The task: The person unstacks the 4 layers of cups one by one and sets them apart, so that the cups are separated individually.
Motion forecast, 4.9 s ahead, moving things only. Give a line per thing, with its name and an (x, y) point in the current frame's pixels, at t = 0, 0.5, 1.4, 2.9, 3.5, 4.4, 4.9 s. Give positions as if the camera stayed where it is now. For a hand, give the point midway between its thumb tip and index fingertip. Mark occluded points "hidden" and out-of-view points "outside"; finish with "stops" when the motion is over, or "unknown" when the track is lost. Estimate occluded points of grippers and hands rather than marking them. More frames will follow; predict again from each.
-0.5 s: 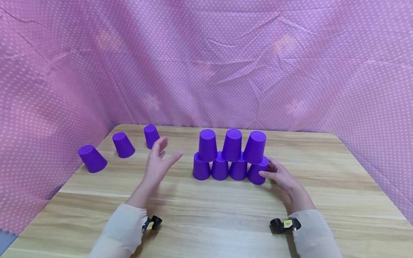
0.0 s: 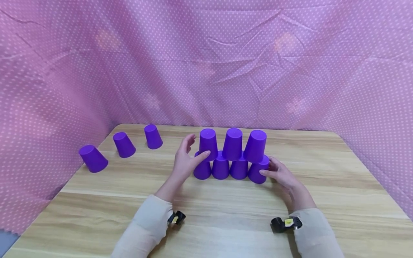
purple plastic cup: (208, 144) (208, 144) (198, 144) (116, 168) (77, 175) (64, 183) (62, 184)
left hand: (198, 143) (205, 138) (195, 140) (109, 163) (71, 170) (57, 178) (55, 178)

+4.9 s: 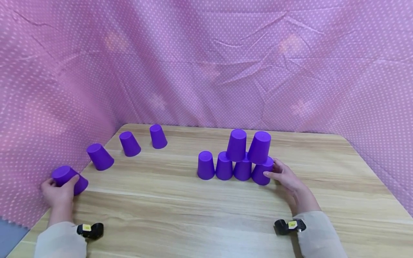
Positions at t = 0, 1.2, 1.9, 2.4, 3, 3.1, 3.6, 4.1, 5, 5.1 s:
purple plastic cup: (237, 145) (237, 145) (237, 145) (237, 145) (237, 145) (237, 145) (237, 145) (237, 145) (211, 139) (206, 139)
left hand: (63, 175) (82, 145) (136, 139) (174, 142) (206, 143) (211, 143) (232, 140) (236, 141) (209, 136) (202, 135)

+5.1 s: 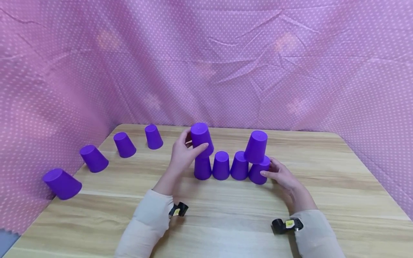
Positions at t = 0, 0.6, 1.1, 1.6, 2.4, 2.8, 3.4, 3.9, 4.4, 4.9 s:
purple plastic cup: (202, 139) (173, 139) (176, 134) (180, 131) stops
left hand: (198, 135) (169, 136) (172, 131) (177, 128) (179, 131) (180, 131) (177, 127) (175, 118) (200, 123) (239, 134)

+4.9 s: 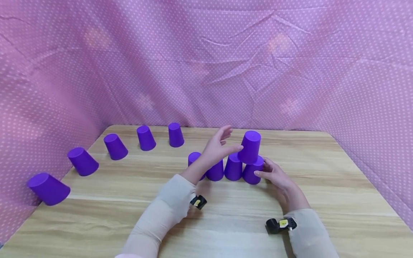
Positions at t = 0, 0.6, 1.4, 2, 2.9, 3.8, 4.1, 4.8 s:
purple plastic cup: (250, 147) (250, 146) (244, 143) (213, 130) (197, 130) (198, 135) (200, 135) (204, 135)
left hand: (233, 135) (247, 142) (241, 140) (209, 127) (192, 127) (194, 132) stops

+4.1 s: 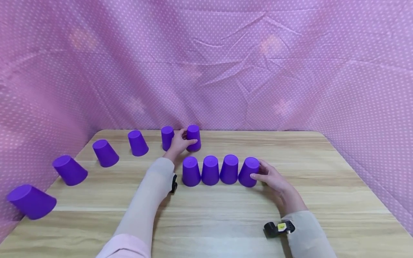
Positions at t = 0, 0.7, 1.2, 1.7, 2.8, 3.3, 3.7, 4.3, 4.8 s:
purple plastic cup: (191, 171) (191, 171) (191, 171) (191, 171) (191, 171) (190, 171) (190, 171) (171, 173) (146, 178)
left hand: (190, 134) (191, 135) (192, 134) (187, 136) (185, 160) (187, 164) (187, 164) (166, 165) (141, 171)

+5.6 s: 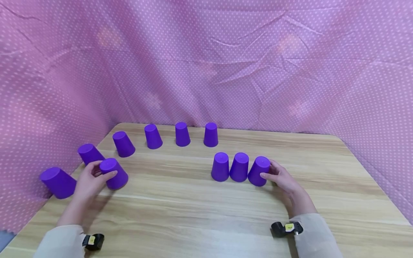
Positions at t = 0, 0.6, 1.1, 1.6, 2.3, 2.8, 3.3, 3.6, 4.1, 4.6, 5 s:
purple plastic cup: (114, 173) (98, 173) stops
left hand: (107, 166) (91, 166) (89, 166) (81, 159) (115, 140) (160, 141) (187, 145) (201, 151) (216, 156) (219, 160) (220, 160)

